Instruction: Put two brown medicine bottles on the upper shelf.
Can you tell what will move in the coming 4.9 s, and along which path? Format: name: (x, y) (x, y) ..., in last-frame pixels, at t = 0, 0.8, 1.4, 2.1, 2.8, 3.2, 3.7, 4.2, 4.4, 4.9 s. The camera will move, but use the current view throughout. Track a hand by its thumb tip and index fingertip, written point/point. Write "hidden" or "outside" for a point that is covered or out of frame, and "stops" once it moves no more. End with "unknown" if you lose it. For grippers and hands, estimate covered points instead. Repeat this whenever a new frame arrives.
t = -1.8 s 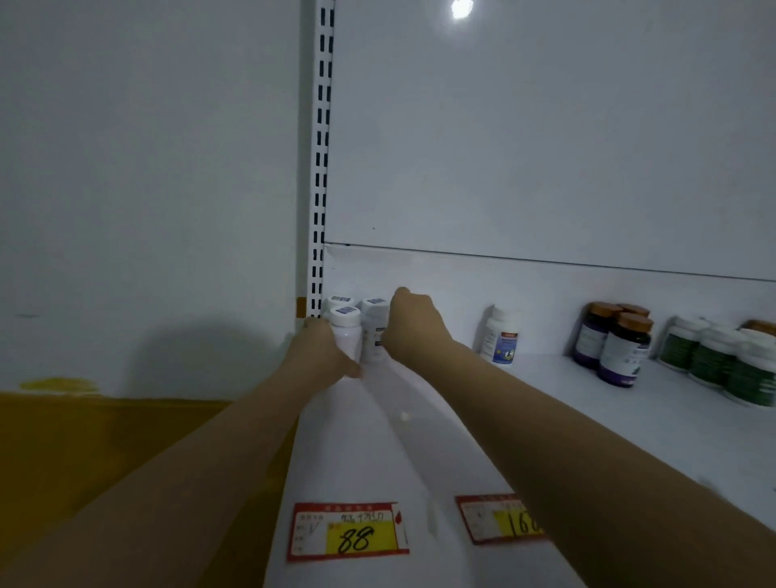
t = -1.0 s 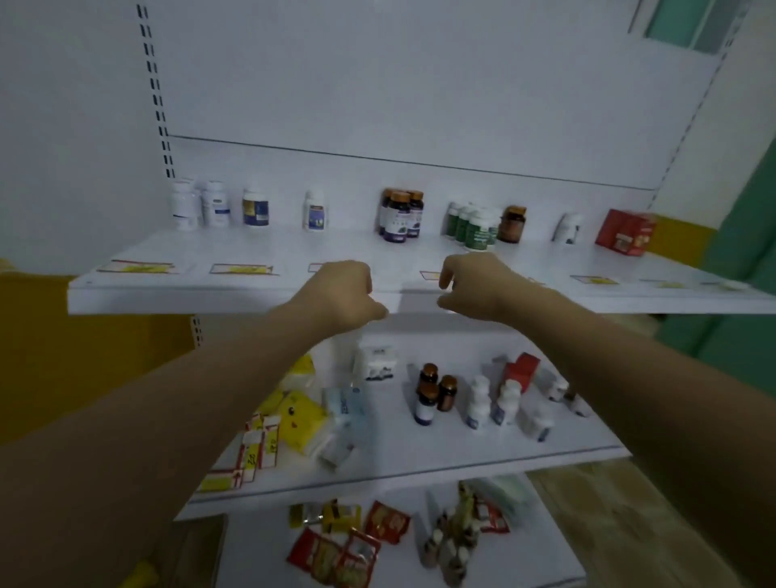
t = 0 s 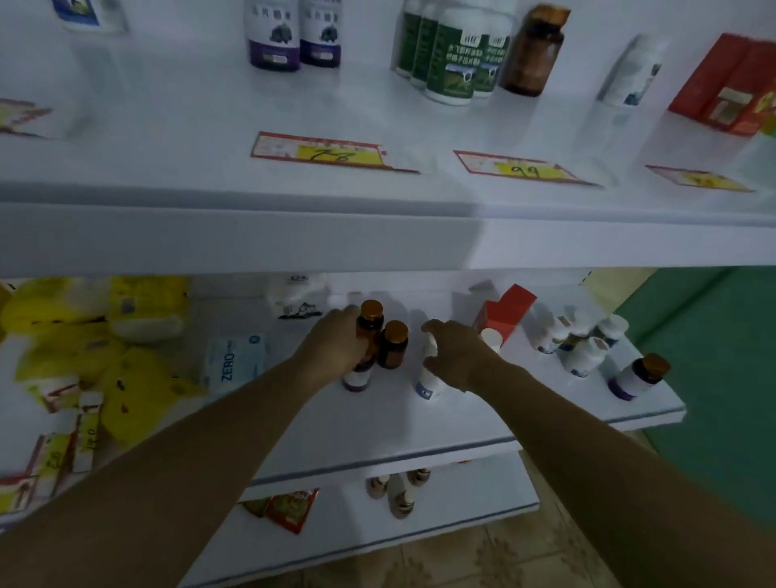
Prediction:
brown medicine bottle: (370, 319) (378, 309) (411, 461) hidden hidden outside (634, 75) (572, 60) stops
brown medicine bottle: (392, 344) (399, 329) (490, 423) hidden hidden outside (705, 89) (603, 65) (584, 61) (569, 59)
left hand: (362, 334)/(359, 325) (380, 307)/(370, 305) (468, 378)/(429, 372) unknown
right hand: (428, 356)/(422, 321) (401, 325)/(403, 314) (474, 375)/(461, 357) unknown

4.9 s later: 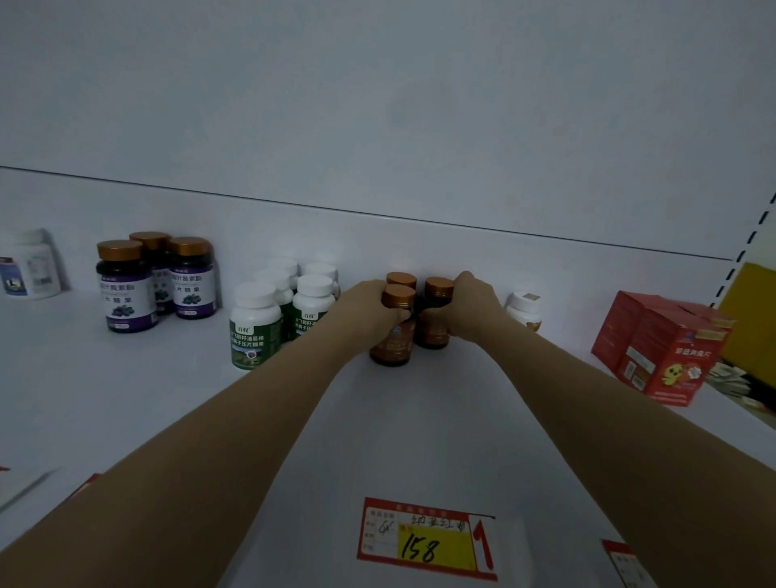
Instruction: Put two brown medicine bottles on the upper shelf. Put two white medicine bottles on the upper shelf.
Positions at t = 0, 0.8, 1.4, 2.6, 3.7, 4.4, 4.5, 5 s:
white bottle with green-patterned label: outside outside outside outside outside hidden outside (552, 381)
white bottle with green-patterned label: outside outside outside outside outside hidden outside (634, 400)
left hand: (407, 306)/(403, 302) (417, 388)/(381, 356) outside outside unknown
right hand: (418, 312)/(449, 293) (499, 395)/(513, 349) unknown

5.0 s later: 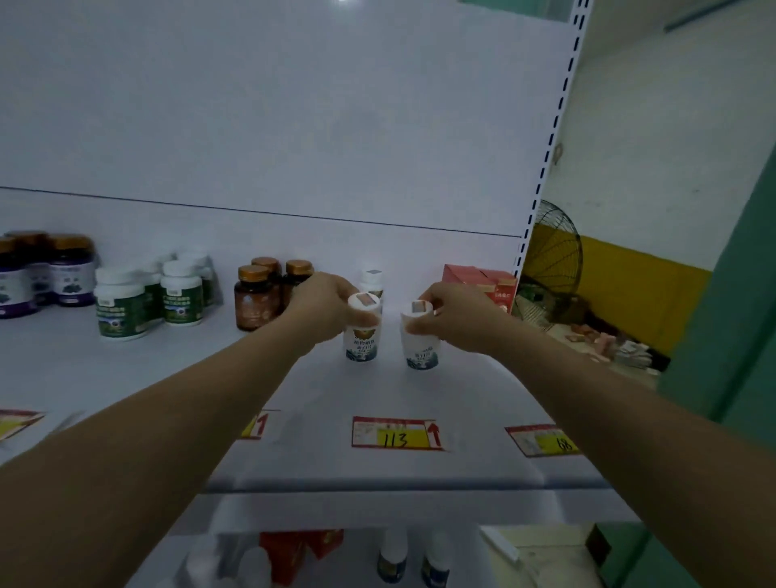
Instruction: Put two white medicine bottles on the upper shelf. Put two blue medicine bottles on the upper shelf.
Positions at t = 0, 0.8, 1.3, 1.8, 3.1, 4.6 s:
white bottle with green-patterned label: (361, 327) (369, 305) stops
white bottle with green-patterned label: (420, 336) (396, 298) stops
blue and gold label bottle: (392, 556) (392, 556) (392, 556) (392, 556) (392, 556) outside
blue and gold label bottle: (436, 561) (436, 561) (436, 561) (436, 561) (436, 561) outside
left hand: (378, 319)/(367, 305) (379, 293)/(372, 285) (377, 296)/(371, 286) (375, 315)/(359, 297) outside outside
right hand: (407, 321)/(417, 311) (393, 285)/(403, 279) (387, 287)/(403, 270) (405, 289)/(408, 269) outside outside/(372, 549)

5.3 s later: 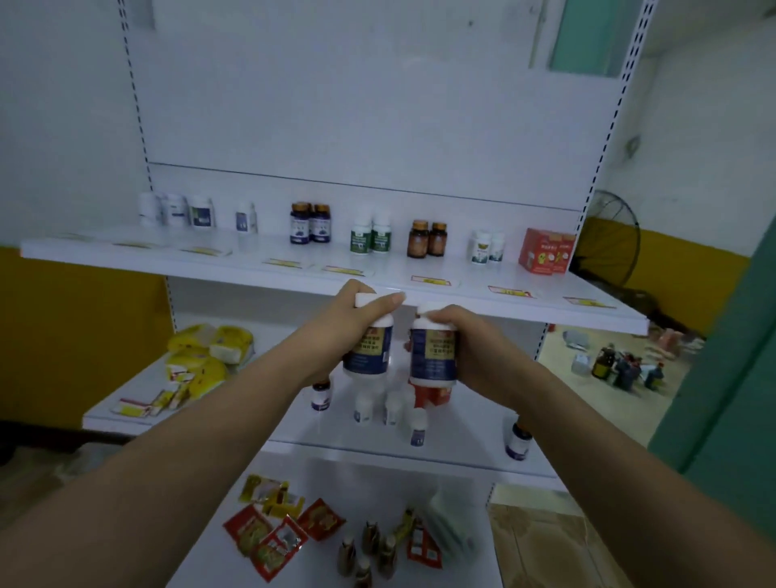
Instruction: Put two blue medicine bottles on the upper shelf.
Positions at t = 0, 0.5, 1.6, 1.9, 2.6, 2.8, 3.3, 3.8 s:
blue and gold label bottle: (369, 336) (244, 266) (153, 200) (168, 212) (191, 212) (191, 212) (192, 212) (181, 207)
blue and gold label bottle: (433, 348) (335, 256) (202, 211) (204, 220) (212, 213) stops
left hand: (407, 291)/(385, 303) (279, 255)/(268, 228) (166, 207)/(162, 187) (178, 217)/(176, 205) (196, 210)/(195, 207) (195, 212)/(196, 205) (194, 213)/(197, 205) (193, 220)/(193, 206)
right hand: (422, 315)/(411, 322) (315, 215)/(307, 217) (188, 193)/(200, 193) (189, 208)/(204, 209) (210, 204)/(208, 202) (207, 200)/(218, 196) (208, 199)/(218, 195) (203, 195)/(210, 186)

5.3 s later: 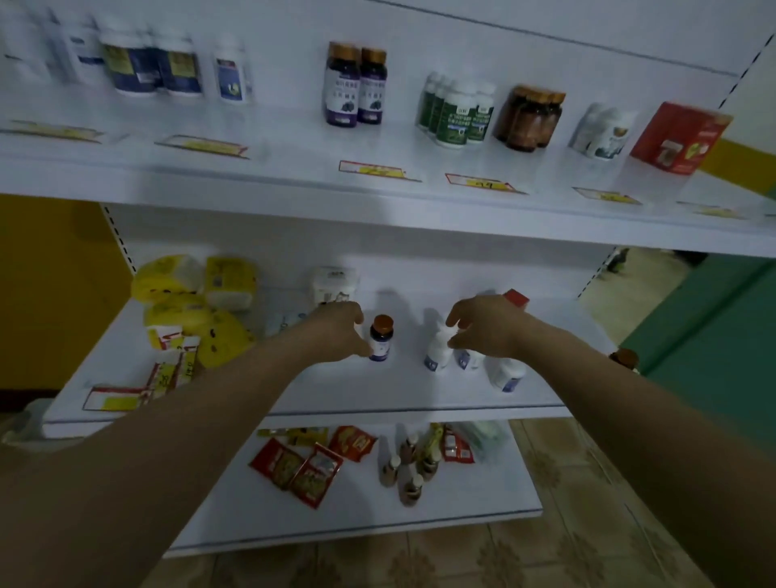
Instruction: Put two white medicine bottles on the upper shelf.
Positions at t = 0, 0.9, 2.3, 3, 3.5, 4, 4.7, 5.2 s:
white bottle with small blue picture label: (438, 353) (450, 345) (534, 298) (660, 181) (377, 128) (71, 47) (208, 70) (221, 71)
white bottle with small blue picture label: (468, 358) (471, 352) (625, 271) outside (558, 85) (270, 65) (256, 83) (261, 74)
left hand: (375, 348)/(362, 317) (447, 356)/(442, 321) (570, 230)/(554, 224) (743, 96)/(684, 77) (448, 34)/(404, 31) outside (229, 52)/(215, 46) (235, 54)/(225, 47)
right hand: (446, 340)/(444, 321) (469, 345)/(470, 335) (624, 173)/(569, 161) outside/(660, 72) outside outside (235, 59)/(258, 60) (241, 56)/(270, 57)

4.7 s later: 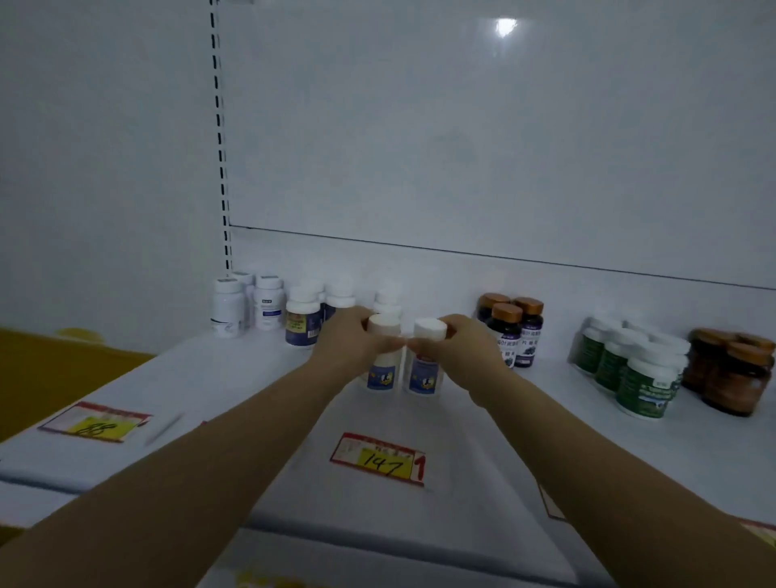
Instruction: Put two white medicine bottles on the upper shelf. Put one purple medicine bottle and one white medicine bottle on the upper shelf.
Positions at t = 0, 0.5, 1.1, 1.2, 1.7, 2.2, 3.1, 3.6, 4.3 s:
white bottle with small blue picture label: (383, 353) (383, 333) (384, 328) (384, 328) (388, 325) (384, 332) stops
white bottle with small blue picture label: (424, 358) (418, 329) stops
left hand: (405, 335)/(389, 323) (400, 320)/(388, 308) (398, 316)/(392, 305) (398, 315)/(392, 303) (397, 343)/(379, 305) (360, 366)/(355, 347) outside outside outside
right hand: (408, 338)/(424, 330) (402, 315)/(426, 310) (404, 310)/(433, 295) (404, 310)/(430, 295) (406, 302)/(423, 293) (433, 315)/(436, 297) outside outside outside

